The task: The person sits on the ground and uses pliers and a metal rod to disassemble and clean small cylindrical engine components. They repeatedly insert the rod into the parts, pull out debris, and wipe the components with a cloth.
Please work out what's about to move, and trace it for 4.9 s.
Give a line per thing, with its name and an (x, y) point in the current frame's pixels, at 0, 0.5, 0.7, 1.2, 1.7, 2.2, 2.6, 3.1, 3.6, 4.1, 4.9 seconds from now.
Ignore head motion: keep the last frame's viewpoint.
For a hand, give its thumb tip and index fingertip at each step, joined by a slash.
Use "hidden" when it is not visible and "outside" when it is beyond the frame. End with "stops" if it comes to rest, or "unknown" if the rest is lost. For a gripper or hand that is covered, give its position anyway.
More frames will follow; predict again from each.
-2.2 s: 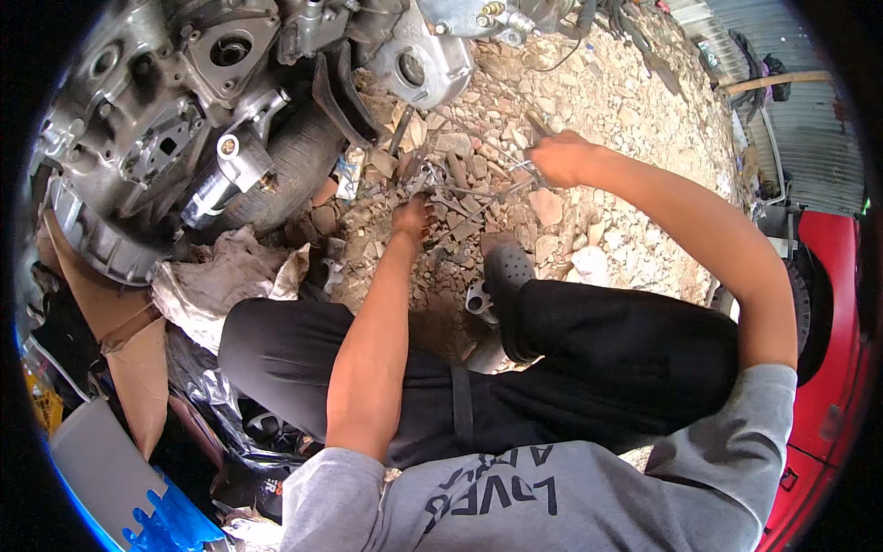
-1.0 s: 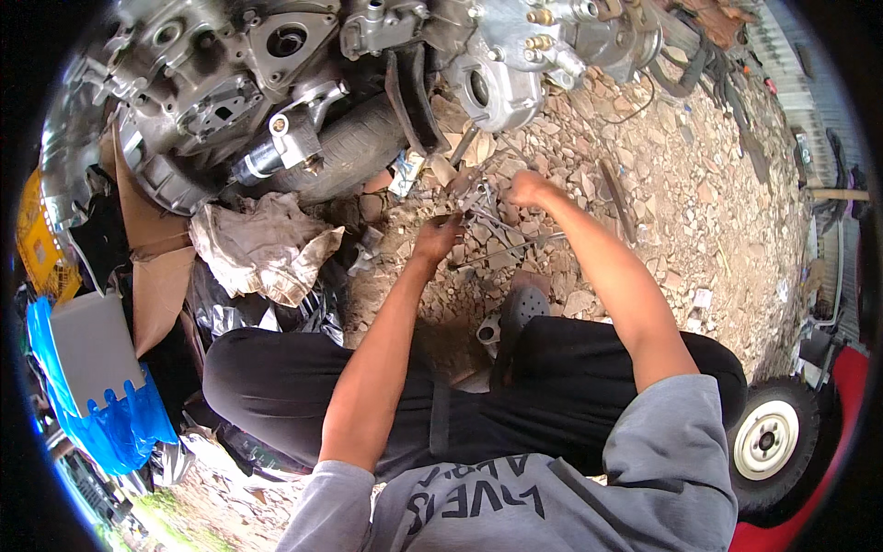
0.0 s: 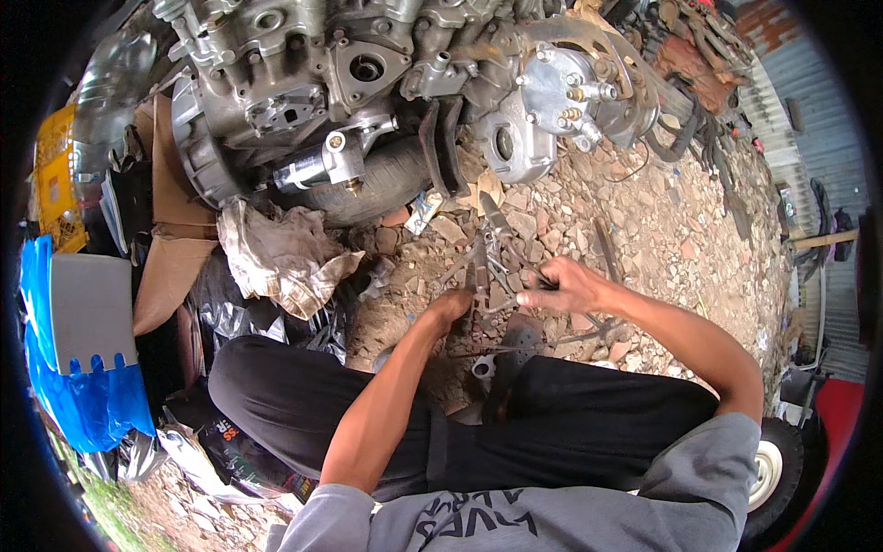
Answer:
fuel injectors with attached metal fuel lines: (494, 283) (489, 278) (485, 270) (457, 256) (461, 248) (453, 253) (456, 253) (444, 264) (424, 289) stops
left hand: (472, 282)/(477, 301) (452, 237)/(455, 256) (440, 217)/(459, 244) (398, 196)/(420, 226) (377, 194)/(409, 223) (343, 195)/(373, 231) (378, 218)/(413, 259) (405, 293)/(429, 322) (404, 332)/(415, 344) (408, 348)/(412, 358) (346, 319)/(380, 340)
right hand: (520, 307)/(557, 298) (527, 362)/(557, 342) (529, 345)/(551, 329) (534, 357)/(500, 286) (590, 218)/(563, 225) (567, 216)/(572, 239) (577, 241)/(582, 271) (510, 325)/(527, 341) (515, 370)/(529, 373) (511, 387)/(522, 388) (497, 391)/(521, 388)

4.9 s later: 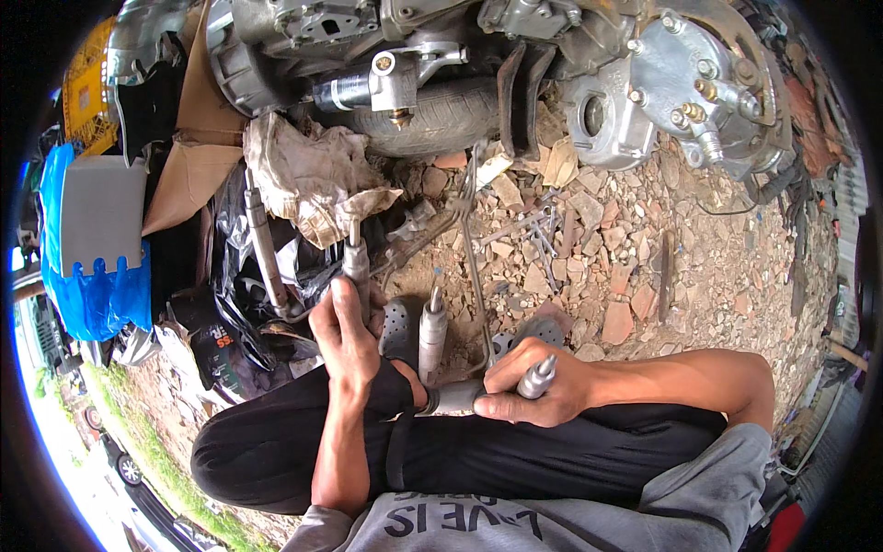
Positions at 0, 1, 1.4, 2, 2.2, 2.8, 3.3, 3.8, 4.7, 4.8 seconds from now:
fuel injectors with attached metal fuel lines: (435, 269) (445, 230) (452, 225) (453, 249) (450, 246) (494, 219) (528, 238) (499, 233) (490, 244) (491, 241)
left hand: (334, 278)/(374, 305) (406, 139)/(398, 148) (415, 132)/(393, 137) (396, 156)/(392, 159) (396, 178)/(386, 182) (410, 172)/(405, 170) (396, 113)/(407, 123) (316, 105)/(359, 111) (159, 198)/(310, 198) (176, 183)/(316, 180)
right hand: (480, 411)/(511, 411) (524, 136)/(521, 152) (494, 82)/(506, 109) (478, 290)/(502, 286) (477, 282)/(501, 298) (539, 255)/(544, 291) (683, 229)/(613, 244) (597, 355)/(622, 235) (628, 296)/(605, 219) (624, 296)/(604, 224)

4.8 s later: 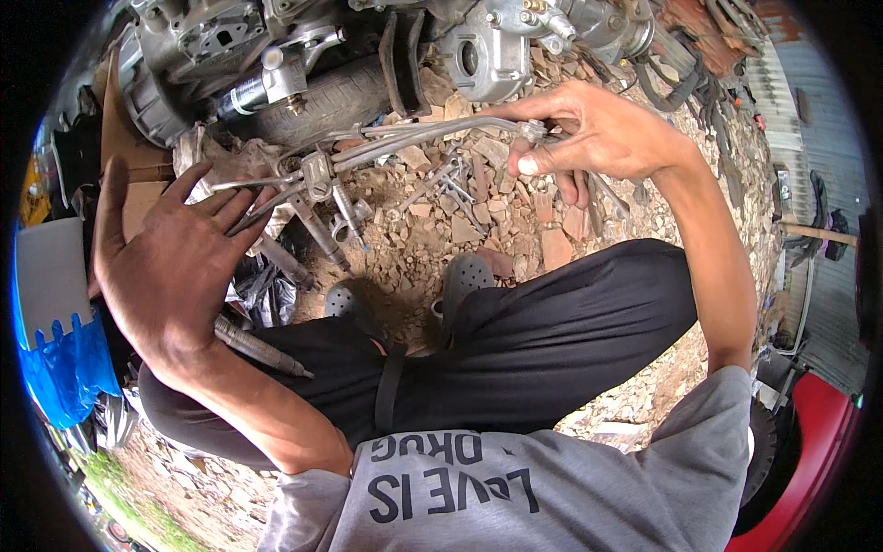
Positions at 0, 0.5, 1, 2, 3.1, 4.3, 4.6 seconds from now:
fuel injectors with attached metal fuel lines: (379, 149) (390, 142) (387, 165) (432, 186) (387, 202) (363, 216) (372, 229)
left hand: (113, 170)/(227, 156) (256, 117)/(286, 136) (330, 132)/(331, 135) (420, 185)/(439, 182) (360, 183)/(376, 185) (390, 219)/(394, 219) (417, 243)/(417, 234)
right hand: (524, 169)/(489, 123) (480, 162)/(463, 119) (440, 179)/(429, 130) (498, 238)/(482, 198) (471, 253)/(433, 205) (417, 230)/(420, 235) (403, 189)/(420, 208)

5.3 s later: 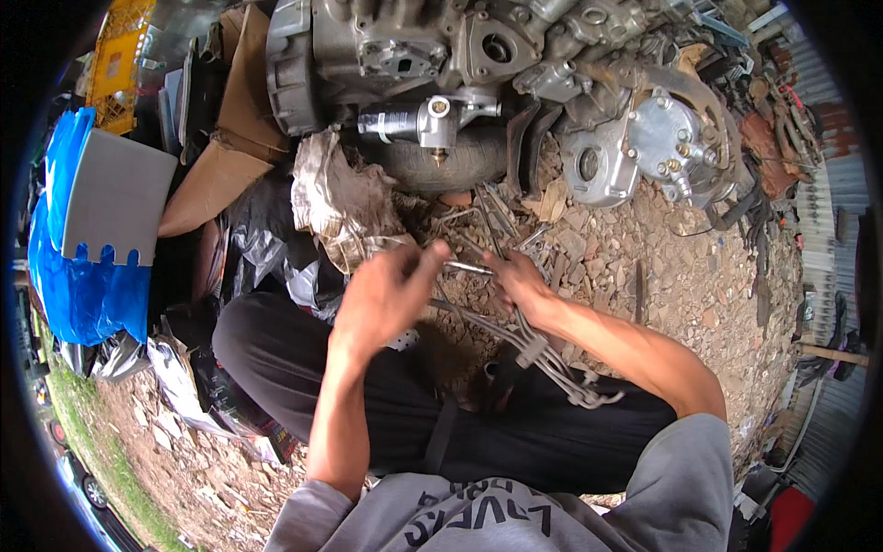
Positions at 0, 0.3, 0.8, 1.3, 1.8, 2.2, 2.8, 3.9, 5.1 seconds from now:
fuel injectors with attached metal fuel lines: (483, 315) (502, 277) (459, 299) (430, 290) (445, 296) (454, 299) (449, 296) (468, 285) (486, 253)
folded brown sandpaper: (562, 275) (562, 275) (562, 275) (562, 275) (562, 275) (561, 269) (563, 227) (558, 184) (559, 177)
left hand: (453, 253)/(429, 282) (458, 174)/(453, 198) (459, 190)/(482, 216) (493, 172)/(506, 194) (463, 210)/(469, 225) (467, 233)/(473, 245) (457, 209)/(485, 246) (430, 162)/(507, 239) (421, 165)/(428, 161)
right hand: (488, 254)/(493, 271) (517, 309)/(528, 301) (498, 364)/(508, 352) (476, 353)/(479, 334) (565, 278)/(567, 264) (546, 280)/(560, 273) (558, 239)/(563, 237) (558, 238)/(525, 193) (529, 246)/(500, 204)

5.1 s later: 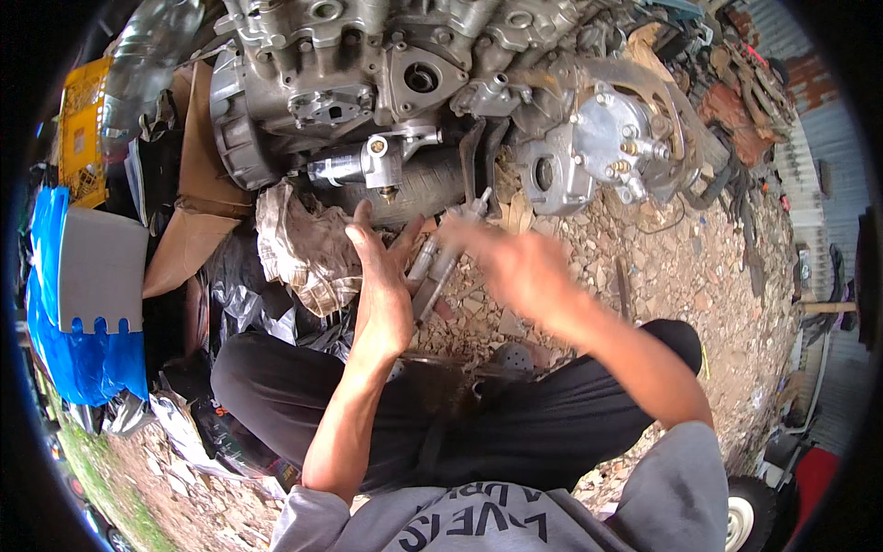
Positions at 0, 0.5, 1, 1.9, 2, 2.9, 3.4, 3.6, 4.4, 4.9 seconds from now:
fuel injectors with attached metal fuel lines: (430, 293) (427, 284) (410, 297) (421, 322) (415, 322) (436, 329) (418, 335) (405, 347) (403, 361) (409, 347)
folded brown sandpaper: (455, 228) (457, 205) (460, 199) (500, 215) (497, 212) (474, 224) (453, 226) (455, 232) (440, 284) (412, 247)
left hand: (342, 226)/(370, 205) (333, 222)/(366, 198) (310, 244)/(388, 219) (424, 257)/(439, 291) (409, 251)/(431, 283) (437, 281)/(451, 295) (421, 285)/(442, 305) (408, 293)/(429, 323) (373, 263)/(421, 302) (407, 227)/(416, 226)
right hand: (484, 273)/(446, 238) (478, 253)/(440, 211) (454, 241)/(422, 209) (472, 230)/(483, 172) (472, 228)/(480, 172) (474, 238)/(461, 180) (497, 238)/(485, 197) (493, 263)/(485, 217) (457, 310)/(447, 288) (427, 254)/(452, 262)

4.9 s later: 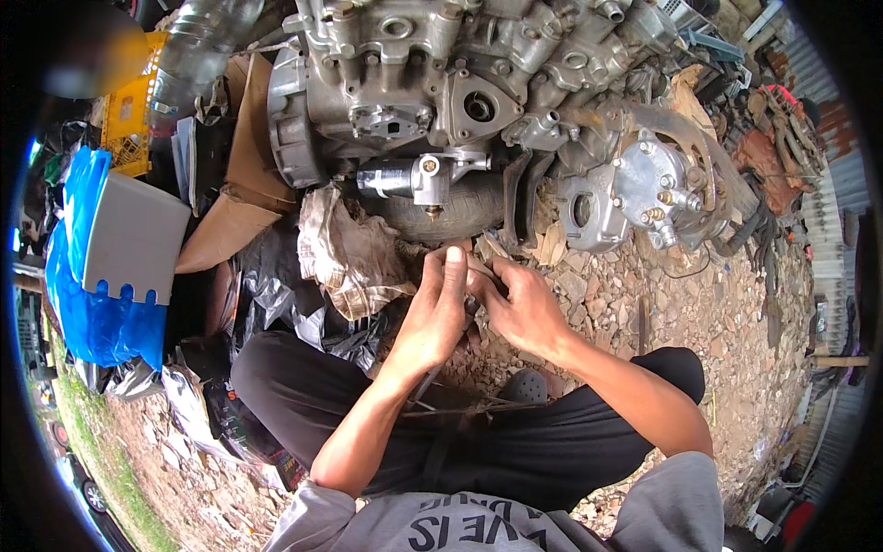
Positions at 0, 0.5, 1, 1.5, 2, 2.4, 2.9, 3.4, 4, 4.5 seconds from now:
fuel injectors with attached metal fuel lines: (439, 362) (463, 302) (472, 294) (461, 292) (466, 283) (456, 294) (438, 310) (434, 307) (445, 314) (445, 332)
folded brown sandpaper: (483, 276) (492, 240) (494, 231) (490, 231) (516, 214) (526, 206) (461, 260) (503, 231) (474, 256) (478, 256)
left hand: (454, 249)/(459, 248) (471, 288)/(463, 306) (476, 285)/(464, 289) (484, 293)/(462, 279) (474, 278)/(463, 280) (448, 274)/(455, 280) (392, 238)/(430, 249) (398, 237)/(456, 258) (414, 249)/(464, 294) (455, 271)/(453, 304)
right hand: (467, 276)/(489, 287) (492, 232)/(477, 254) (487, 234)/(481, 251) (483, 242)/(485, 214) (517, 209)/(515, 203) (521, 215)/(514, 188) (466, 287)/(452, 245) (502, 248)/(500, 221) (476, 270)/(475, 245) (478, 271)/(476, 240)

